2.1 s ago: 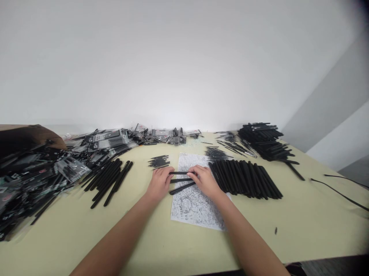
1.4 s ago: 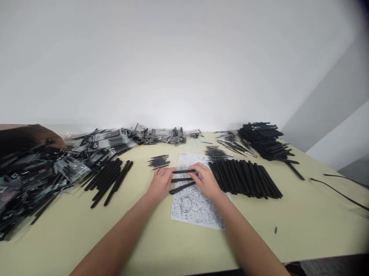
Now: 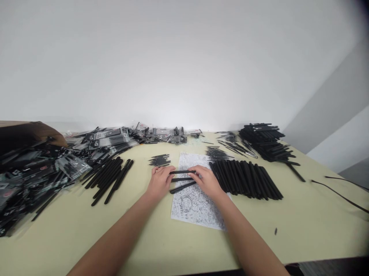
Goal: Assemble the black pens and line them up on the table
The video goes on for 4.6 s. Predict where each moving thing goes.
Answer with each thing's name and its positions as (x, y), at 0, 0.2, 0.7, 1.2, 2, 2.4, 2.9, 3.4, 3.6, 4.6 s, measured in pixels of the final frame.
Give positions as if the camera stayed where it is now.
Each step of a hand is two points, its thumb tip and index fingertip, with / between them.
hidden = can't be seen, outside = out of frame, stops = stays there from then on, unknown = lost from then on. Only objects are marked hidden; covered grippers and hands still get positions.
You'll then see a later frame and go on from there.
left hand: (171, 173)/(175, 170) (171, 173)/(175, 171) (174, 173)/(175, 166) (170, 171)/(173, 171) (171, 170)/(173, 169) (169, 168)/(170, 169) stops
right hand: (190, 173)/(187, 172) (189, 173)/(188, 173) (192, 168)/(194, 178) (194, 167)/(196, 179) (192, 168)/(193, 175) (191, 171)/(190, 170) (192, 166)/(195, 173) (194, 164)/(199, 174) (191, 169)/(199, 163) (193, 165)/(194, 167)

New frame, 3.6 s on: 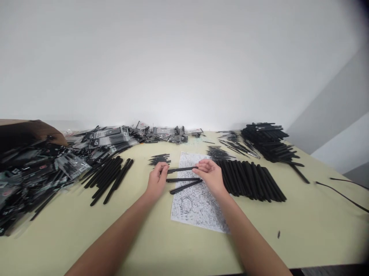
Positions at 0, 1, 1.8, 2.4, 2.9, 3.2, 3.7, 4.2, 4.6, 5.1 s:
left hand: (166, 166)/(168, 169) (167, 167)/(170, 169) (167, 167)/(170, 170) (171, 169)/(170, 173) (173, 175)/(172, 175) (177, 176)/(178, 177) (176, 176)/(178, 173) (174, 174)/(178, 171) (177, 177)/(180, 173) (176, 174)/(178, 171)
right hand: (192, 169)/(200, 163) (194, 165)/(195, 167) (195, 167)/(194, 163) (195, 168)/(192, 168) (193, 169)/(197, 180) (201, 165)/(203, 174) (199, 165)/(203, 179) (197, 167)/(196, 166) (198, 167)/(204, 181) (198, 169)/(198, 164)

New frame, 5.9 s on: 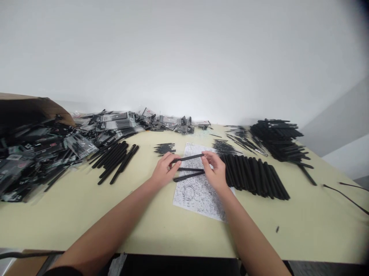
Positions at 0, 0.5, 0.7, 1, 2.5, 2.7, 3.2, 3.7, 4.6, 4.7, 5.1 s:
black pen: (189, 158) (189, 160) (189, 162) (189, 158) (189, 161) (190, 161) (190, 162) (188, 164) (236, 159) hidden hidden
left hand: (179, 162)/(181, 160) (180, 164)/(183, 161) (181, 165)/(183, 162) (179, 161)/(181, 160) (182, 164)/(184, 162) (183, 164)/(185, 162) (183, 165)/(185, 162) (184, 168)/(186, 163) (187, 178)/(185, 171) (186, 176)/(185, 172) (183, 172)/(186, 170)
right hand: (203, 157)/(202, 154) (204, 157)/(205, 166) (204, 157)/(209, 169) (202, 157)/(201, 154) (203, 157)/(204, 166) (203, 157)/(206, 167) (203, 156)/(204, 166) (189, 167)/(189, 164) (236, 161)/(238, 163) (238, 162)/(242, 164) (241, 166)/(246, 166)

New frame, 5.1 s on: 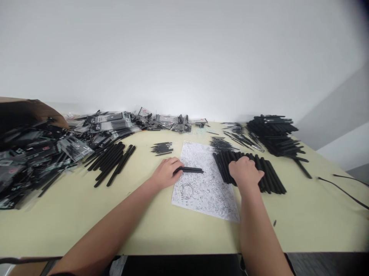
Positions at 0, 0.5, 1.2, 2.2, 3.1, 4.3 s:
black pen: (188, 169) (185, 164) (185, 164) (186, 166) (186, 160) (186, 162)
black pen: (189, 171) (186, 167) (185, 167) (186, 168) (186, 163) (187, 166)
right hand: (238, 163)/(243, 162) (226, 157)/(229, 157) (194, 167)/(190, 162) (194, 168)/(191, 168) (196, 159)/(196, 160) (194, 159)/(198, 165)

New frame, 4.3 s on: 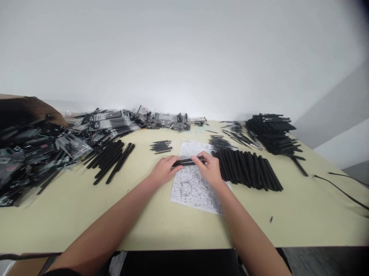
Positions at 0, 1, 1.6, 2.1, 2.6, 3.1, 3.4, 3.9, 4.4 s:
black pen: (185, 164) (184, 161) (182, 163) (182, 164) (182, 164) (182, 166) (183, 166) (184, 173) (182, 182)
left hand: (182, 167)/(180, 164) (176, 156)/(172, 158) (174, 154)/(169, 162) (172, 152)/(168, 164) (175, 156)/(171, 156) stops
right hand: (192, 157)/(196, 163) (193, 155)/(196, 160) (192, 157)/(194, 160) (192, 156)/(195, 160) (192, 156)/(195, 160) (191, 157)/(195, 161) (192, 157)/(194, 159) (191, 157)/(193, 158) (191, 158)/(190, 158)

